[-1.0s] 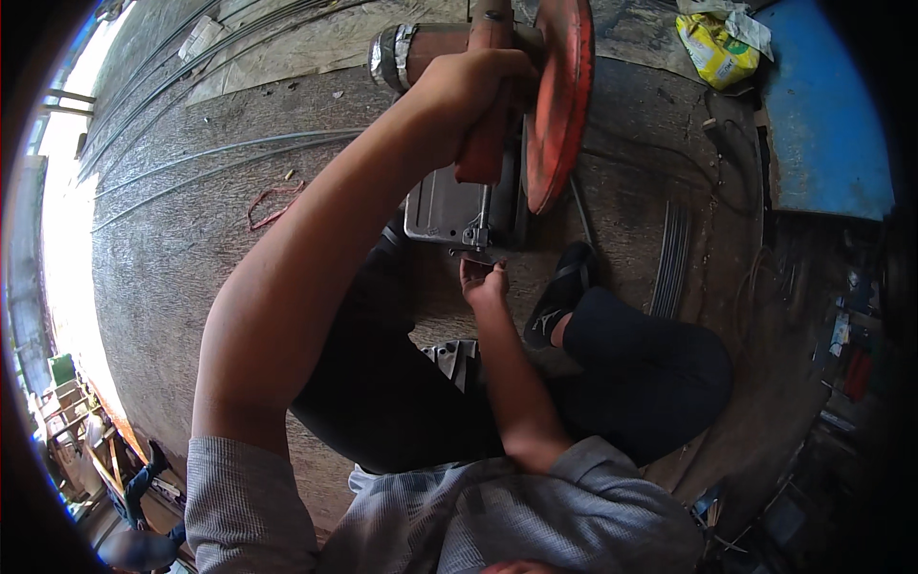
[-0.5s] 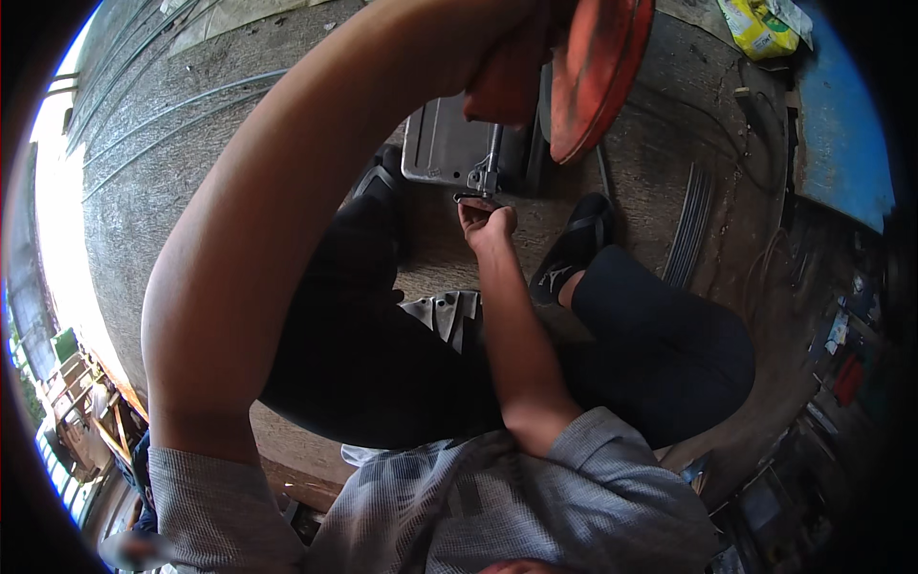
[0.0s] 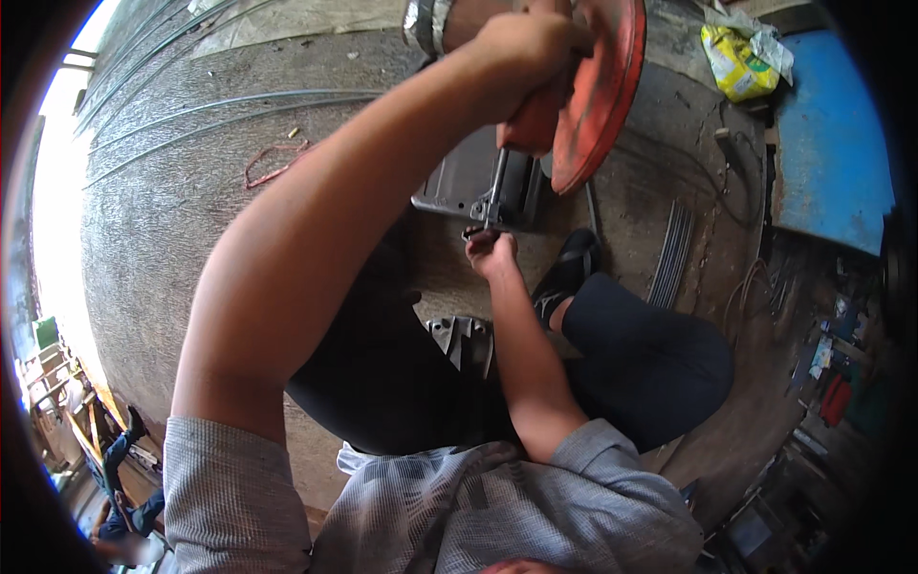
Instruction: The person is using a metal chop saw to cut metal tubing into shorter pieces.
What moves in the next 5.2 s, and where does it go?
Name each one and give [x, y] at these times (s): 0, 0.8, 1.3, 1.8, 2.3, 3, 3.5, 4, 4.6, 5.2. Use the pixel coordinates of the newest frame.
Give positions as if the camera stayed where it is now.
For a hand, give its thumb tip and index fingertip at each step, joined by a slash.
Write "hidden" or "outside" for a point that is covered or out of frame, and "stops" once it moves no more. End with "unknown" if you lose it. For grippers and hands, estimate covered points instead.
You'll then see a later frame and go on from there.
red chop saw head: [559, 69] [556, 60] outside outside [578, 11] [575, 59] [570, 72] [571, 80] stops
left hand: [589, 54]/[578, 59] [585, 47]/[573, 56] outside outside outside [503, 33]/[504, 43] [494, 67]/[493, 72] [501, 79]/[498, 86] [501, 96]/[496, 98] [501, 94]/[495, 97]
right hand: [492, 230]/[480, 225] [501, 242]/[486, 235] outside outside [592, 39]/[646, 19] [570, 104]/[624, 84] [560, 126]/[610, 106] [556, 139]/[605, 119] [552, 148]/[601, 128] [558, 138]/[599, 121]

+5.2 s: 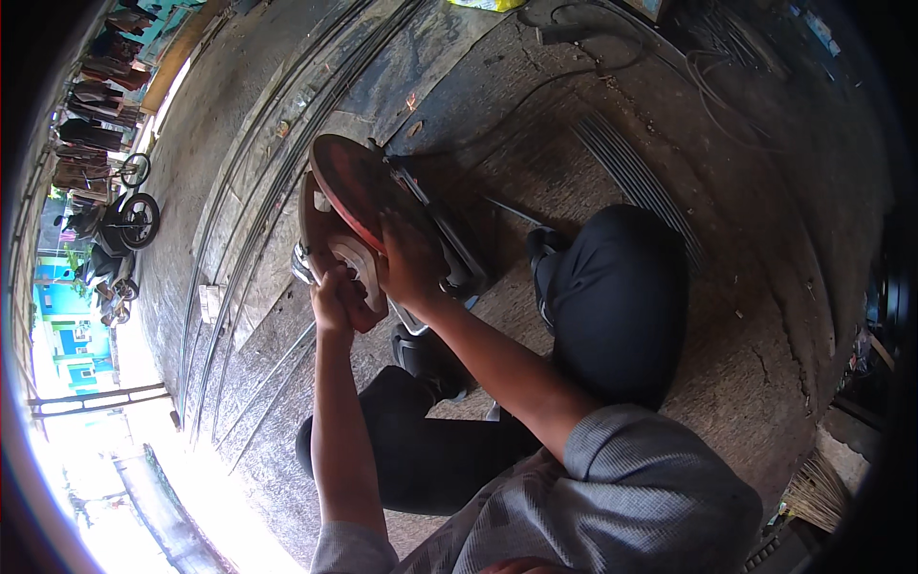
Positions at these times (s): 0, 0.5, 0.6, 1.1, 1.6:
right hand: [383, 248]/[385, 213] [336, 215]/[326, 174] stops

